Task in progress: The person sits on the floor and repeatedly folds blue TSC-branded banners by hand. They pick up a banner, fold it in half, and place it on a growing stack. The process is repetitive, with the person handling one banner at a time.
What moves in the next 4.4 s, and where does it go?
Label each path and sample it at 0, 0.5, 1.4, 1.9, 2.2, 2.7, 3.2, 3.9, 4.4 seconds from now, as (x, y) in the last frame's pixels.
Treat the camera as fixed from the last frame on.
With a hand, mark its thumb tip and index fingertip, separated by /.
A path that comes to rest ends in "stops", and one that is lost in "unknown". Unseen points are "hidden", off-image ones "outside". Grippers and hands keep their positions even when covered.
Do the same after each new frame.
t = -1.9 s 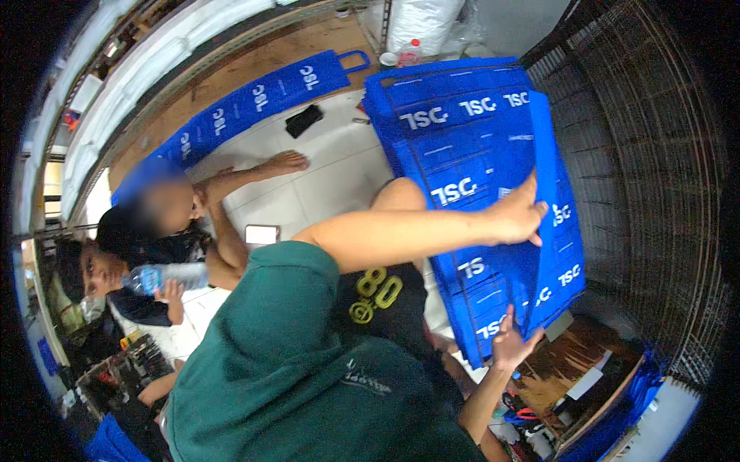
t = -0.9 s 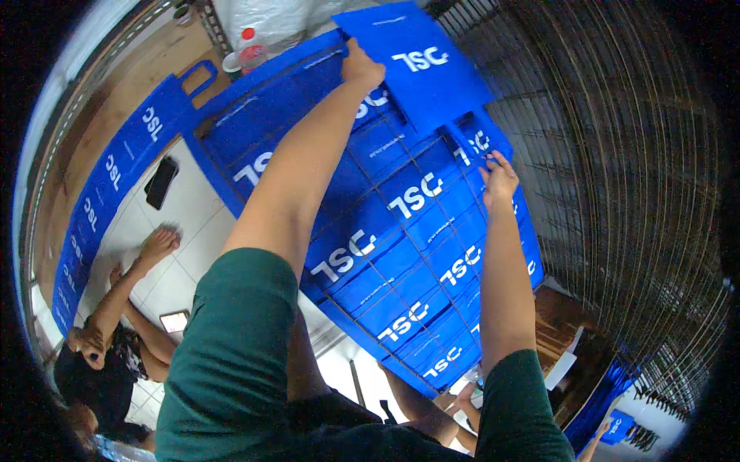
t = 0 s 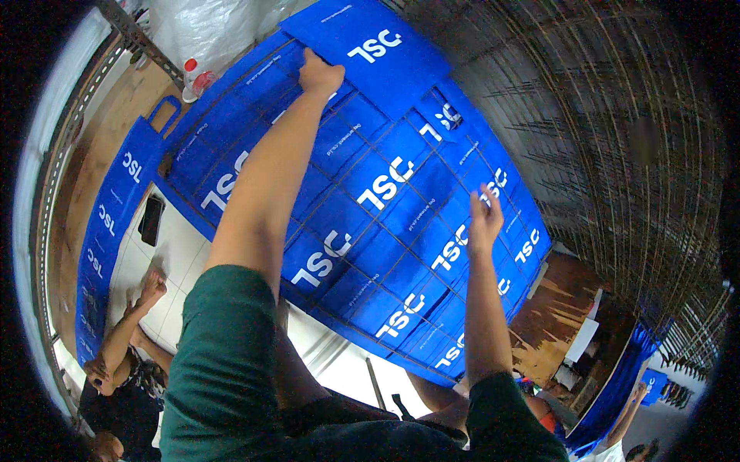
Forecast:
blue tote bag with white logo: hidden hidden hidden (626, 424) (624, 418) (622, 411) (516, 453) (522, 224) (433, 112)
left hand: (338, 65)/(310, 48) (281, 239)/(282, 196) (368, 429)/(373, 397) (368, 419)/(372, 394) (367, 395)/(361, 374) (403, 418)/(399, 397) (478, 418)/(495, 411) (385, 220)/(350, 160) (437, 231)/(416, 204)
right hand: (471, 198)/(481, 190) (561, 387)/(566, 385) (605, 427)/(615, 417) (618, 429)/(619, 427) (598, 457)/(604, 431) (609, 441)/(612, 438) (537, 460)/(550, 445) (535, 302)/(543, 285) (464, 181)/(479, 178)

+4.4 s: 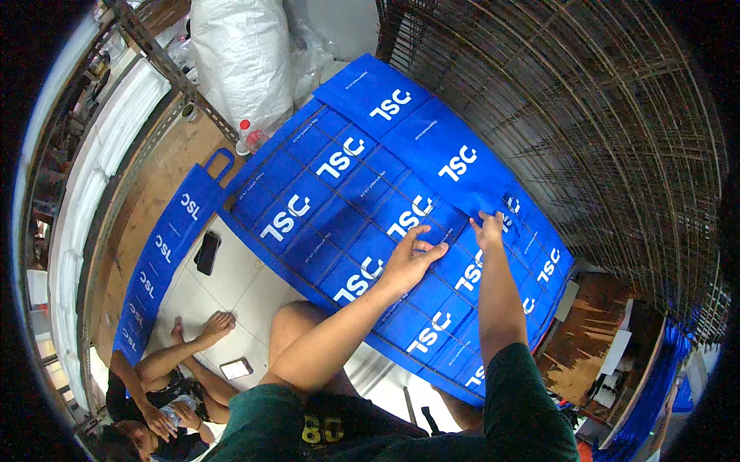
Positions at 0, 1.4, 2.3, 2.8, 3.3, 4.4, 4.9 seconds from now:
left hand: (444, 248)/(429, 230) (457, 261)/(447, 244) (449, 266)/(446, 255) (437, 293)/(430, 282) (507, 434)/(509, 422) (283, 428)/(293, 378) (328, 424)/(311, 386)
right hand: (480, 212)/(495, 209) (478, 218)/(496, 220) (460, 263)/(466, 250) (525, 407)/(542, 401) (466, 461)/(470, 444) (451, 365)/(472, 347) (632, 461)/(634, 451)

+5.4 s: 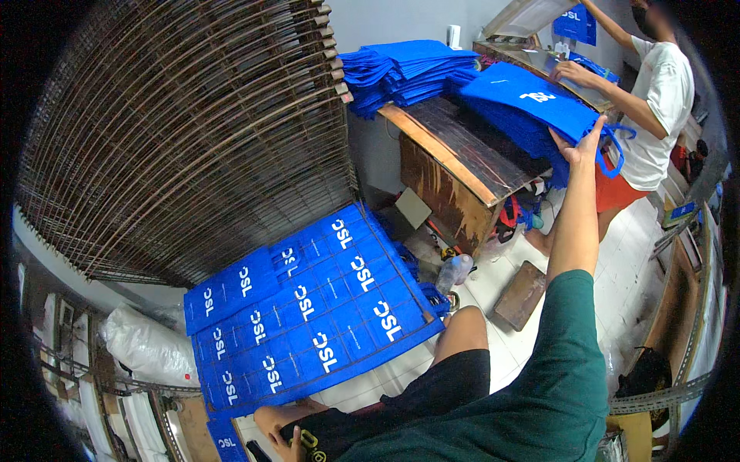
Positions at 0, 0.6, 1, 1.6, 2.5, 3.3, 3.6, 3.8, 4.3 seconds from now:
blue tote bag with white logo: (534, 98) (431, 155) (305, 368) (328, 356) (291, 259) (291, 259) (290, 259) (291, 258) (282, 261)
left hand: (296, 431)/(273, 424) (350, 374)/(382, 369) (260, 400)/(290, 383) (306, 384)/(298, 362) (297, 336)/(289, 326) (302, 338)/(292, 325) stops
right hand: (602, 114)/(574, 114) (503, 164)/(510, 137) (369, 333)/(364, 304) (421, 326)/(417, 311) (343, 251)/(349, 239) (344, 249)/(348, 241) (341, 252)/(345, 246) (341, 254)/(348, 246) (353, 283)/(356, 269)

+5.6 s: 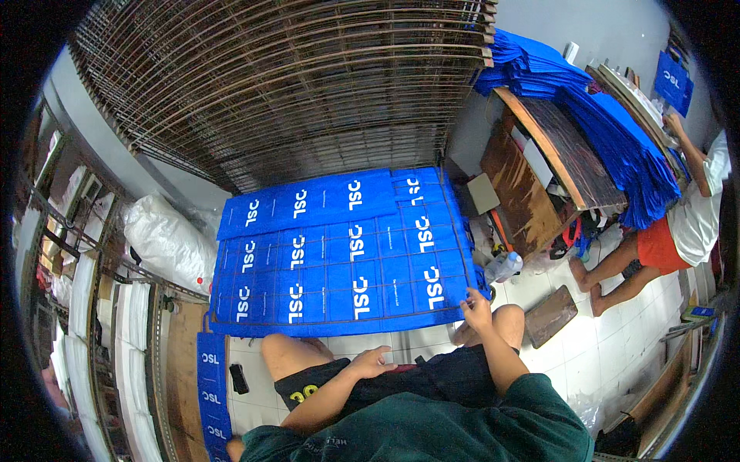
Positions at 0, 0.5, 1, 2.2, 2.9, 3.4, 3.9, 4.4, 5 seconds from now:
blue tote bag with white logo: hidden hidden (658, 122) (609, 124) (430, 274) (408, 189) stops
left hand: (396, 368)/(388, 349) (394, 366)/(386, 349) (391, 366)/(382, 349) (442, 328)/(446, 326) (383, 293)/(388, 279) (341, 258)/(330, 245) (298, 344)/(283, 337) (299, 339)/(287, 332) (300, 338)/(287, 333)
right hand: (463, 303)/(469, 290) (465, 299)/(473, 285) (594, 190)/(603, 180) (665, 156)/(662, 145) (503, 269)/(504, 255) (457, 202)/(458, 197) stops

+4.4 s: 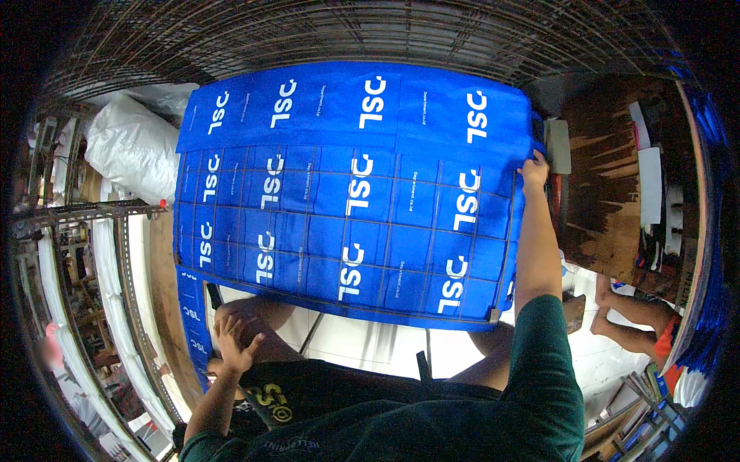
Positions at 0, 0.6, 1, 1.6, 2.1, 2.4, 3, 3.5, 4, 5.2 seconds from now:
left hand: (263, 335)/(248, 319) (263, 335)/(249, 319) (259, 338)/(238, 319) (263, 340)/(247, 325) (371, 406)/(370, 371) (384, 390)/(384, 367) (389, 385)/(384, 363) (390, 387)/(388, 361) (389, 390)/(387, 364) (394, 376)/(387, 352)
right hand: (526, 161)/(533, 150) (525, 161)/(531, 150) (528, 156)/(539, 149) (506, 279)/(513, 264) (440, 344)/(444, 330) (436, 341)/(442, 325) (433, 332)/(441, 316) (436, 332)/(443, 317) (433, 333)/(442, 317) outside/(241, 457)

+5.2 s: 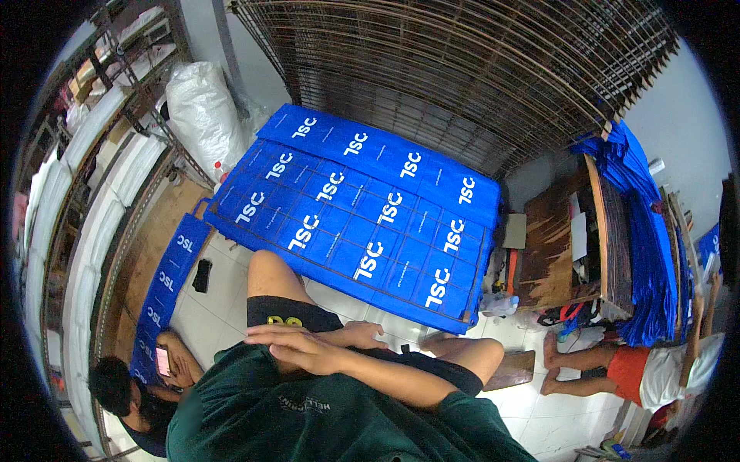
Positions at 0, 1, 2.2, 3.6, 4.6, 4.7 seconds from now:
right hand: (271, 355)/(250, 342) (208, 345)/(215, 389) (437, 338)/(434, 339) (442, 335)/(441, 337) stops

